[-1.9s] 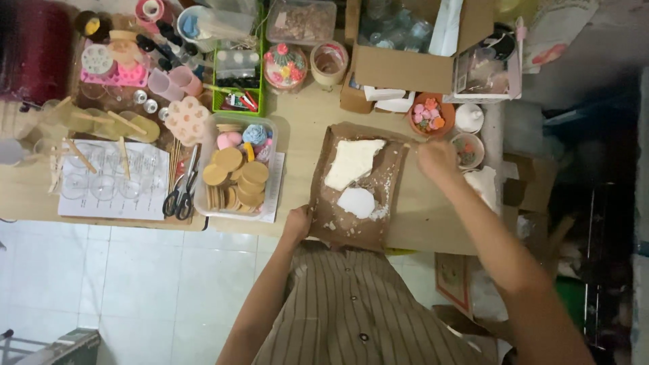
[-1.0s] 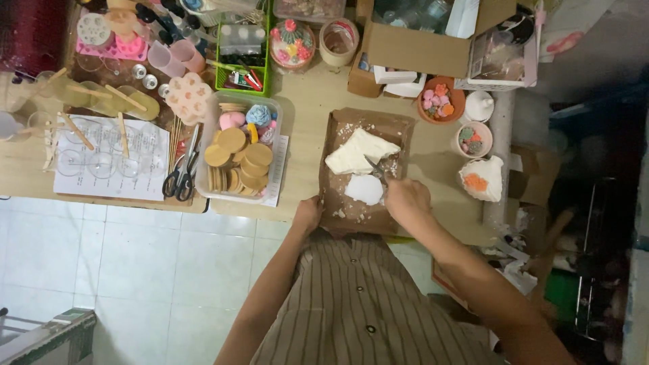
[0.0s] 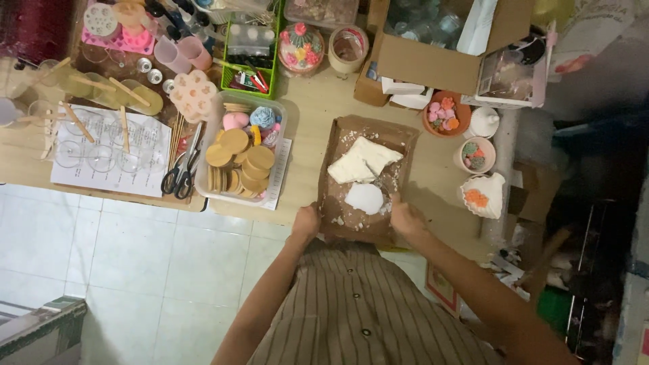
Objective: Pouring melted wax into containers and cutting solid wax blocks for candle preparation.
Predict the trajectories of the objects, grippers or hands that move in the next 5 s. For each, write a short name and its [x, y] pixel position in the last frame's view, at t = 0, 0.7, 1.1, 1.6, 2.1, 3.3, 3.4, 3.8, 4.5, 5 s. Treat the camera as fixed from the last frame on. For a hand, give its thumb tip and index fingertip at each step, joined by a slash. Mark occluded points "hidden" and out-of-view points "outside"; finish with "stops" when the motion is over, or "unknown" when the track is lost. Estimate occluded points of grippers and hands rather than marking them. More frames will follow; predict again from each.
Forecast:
wooden-handled knife: [394, 195] [387, 184] [383, 181] [379, 178] [385, 184] [396, 207] [398, 205] [398, 217] [393, 211] [397, 219]
left hand: [318, 208]/[317, 208] [319, 212]/[315, 211] [318, 211]/[317, 208] [321, 209]/[314, 208] [317, 208]/[316, 208] [317, 206]/[314, 206] [319, 205]/[315, 205] [318, 207]/[314, 204] [314, 218]/[313, 216] [269, 237]/[269, 238]
right hand: [394, 203]/[399, 199] [395, 199]/[392, 180] [378, 174]/[378, 172] [388, 197]/[391, 196] [399, 206]/[398, 198] [411, 232]/[413, 228] [415, 228]/[416, 224] [406, 235]/[410, 232] [399, 231]/[405, 231] [398, 235]/[403, 226]

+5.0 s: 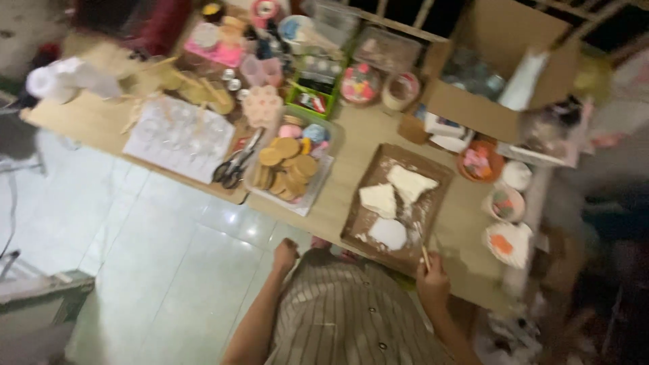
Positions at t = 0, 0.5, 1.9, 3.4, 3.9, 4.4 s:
wooden-handled knife: [423, 245] [437, 202] hidden [448, 222] [420, 203] [411, 218]
long cream wax chunk: [410, 184] [410, 183] [405, 185] [435, 176] [414, 171] [413, 183]
left hand: [296, 243]/[295, 244] [288, 245]/[287, 241] [278, 252]/[279, 249] [295, 235]/[295, 235] [302, 224]/[300, 224] [351, 221]/[348, 216]
right hand: [422, 261]/[428, 254] [449, 213]/[450, 210] [421, 167]/[423, 171] [453, 240]/[442, 242] [422, 211]/[415, 218] [412, 224]/[402, 228]

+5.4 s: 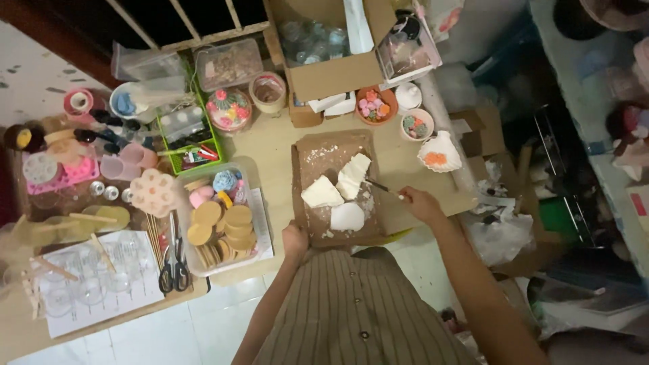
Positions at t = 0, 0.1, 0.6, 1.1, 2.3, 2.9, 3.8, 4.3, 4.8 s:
wooden-handled knife: [388, 191] [392, 189] [386, 180] [346, 157] [344, 156] [348, 159] [377, 178] [365, 194] [335, 198]
long cream wax chunk: [353, 175] [355, 178] [351, 179] [342, 172] [346, 167] [348, 162] [350, 175] stops
left hand: [302, 226]/[299, 227] [301, 226]/[299, 227] [303, 228]/[300, 228] [308, 229]/[303, 226] [347, 181]/[337, 156] [348, 177]/[336, 153] [326, 173]/[329, 170] [319, 187]/[313, 184] [280, 220]/[306, 206]
right hand: [402, 196]/[401, 192] [406, 194]/[404, 190] [403, 181]/[404, 178] [349, 161]/[352, 160] [347, 157]/[358, 157] [354, 160]/[355, 156] [389, 201]/[384, 195] [379, 200]/[374, 191] [341, 195]/[341, 189]

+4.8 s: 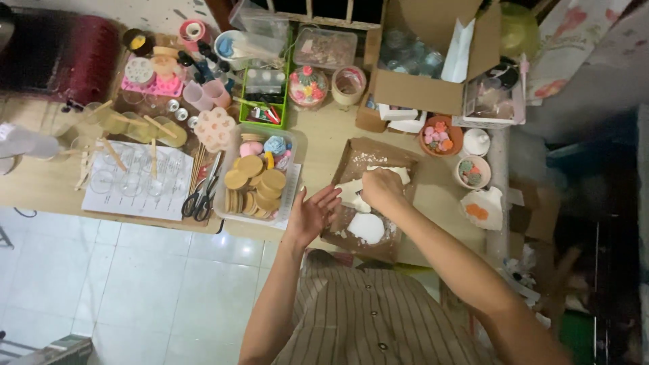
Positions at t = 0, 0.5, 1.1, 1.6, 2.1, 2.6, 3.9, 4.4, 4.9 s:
wooden-handled knife: [361, 193] [355, 196] [348, 199] stops
wedge-shaped cream wax chunk: [352, 195] [350, 197] [338, 202] stops
clear plastic bag: hidden hidden hidden hidden hidden hidden [544, 155] [518, 155] [634, 155]
left hand: [304, 188]/[332, 187] [312, 217]/[335, 218] [270, 277]/[280, 276] [421, 288]/[439, 266] [455, 349]/outside [419, 333]/[430, 330] unknown
right hand: [368, 191]/[370, 187] [359, 180]/[358, 179] [370, 184]/[373, 174] [409, 267]/[406, 247] outside outside/[452, 349] [570, 196]/[569, 194] [551, 178]/[552, 181] outside

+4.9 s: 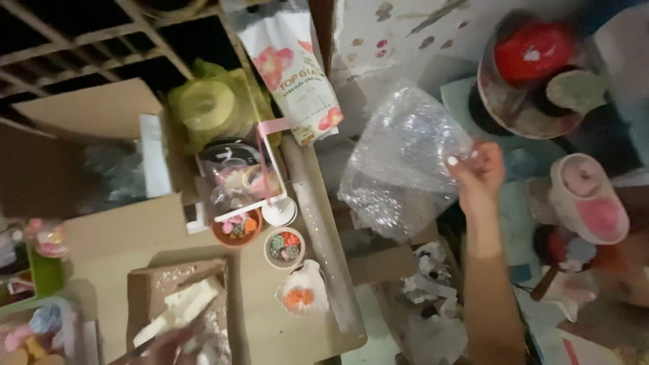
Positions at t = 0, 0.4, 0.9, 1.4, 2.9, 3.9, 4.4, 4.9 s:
wooden-handled knife: [137, 352] [137, 352] [137, 352] [137, 352] [108, 351] [219, 324] stops
shallow cardboard tray: [180, 319] [180, 319] [190, 321] [227, 290] [195, 295] [149, 329] stops
wedge-shaped cream wax chunk: [154, 335] [154, 335] [154, 335] [154, 335] [122, 342] [248, 292] stops
clear plastic bag: [404, 162] [398, 249] [399, 337] outside [251, 302] stops
right hand: [449, 163]/[468, 157] [459, 255]/[478, 238] outside/[436, 326] outside outside/[101, 364] [215, 336]/[214, 325] stops

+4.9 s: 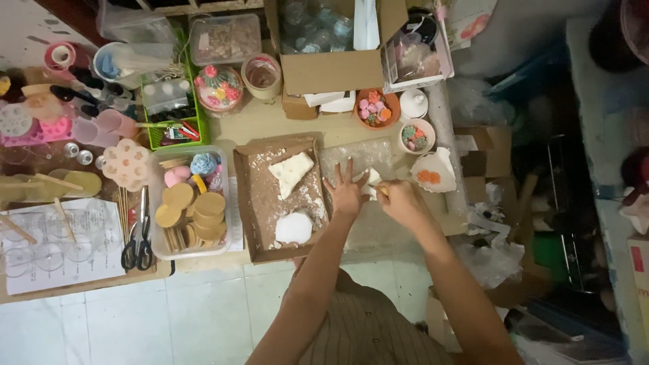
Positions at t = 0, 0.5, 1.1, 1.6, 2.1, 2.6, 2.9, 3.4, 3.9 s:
wooden-handled knife: [373, 187] [372, 186] [421, 181] [331, 209] [367, 209] [336, 213] [356, 228] [321, 245] [302, 240]
left hand: [369, 199]/[368, 173] [368, 199]/[369, 172] [358, 208]/[347, 182] [271, 237]/[267, 232] [265, 258]/[256, 242] [277, 266]/[244, 243] [277, 265]/[244, 244] [281, 256]/[266, 237] [285, 256]/[264, 229]
right hand: [379, 191]/[379, 188] [378, 192]/[378, 187] [438, 187]/[437, 180] [356, 213]/[348, 214] [386, 217]/[383, 213] [352, 231]/[351, 222] [373, 248]/[372, 244] [330, 262]/[328, 250] [311, 254]/[309, 243]

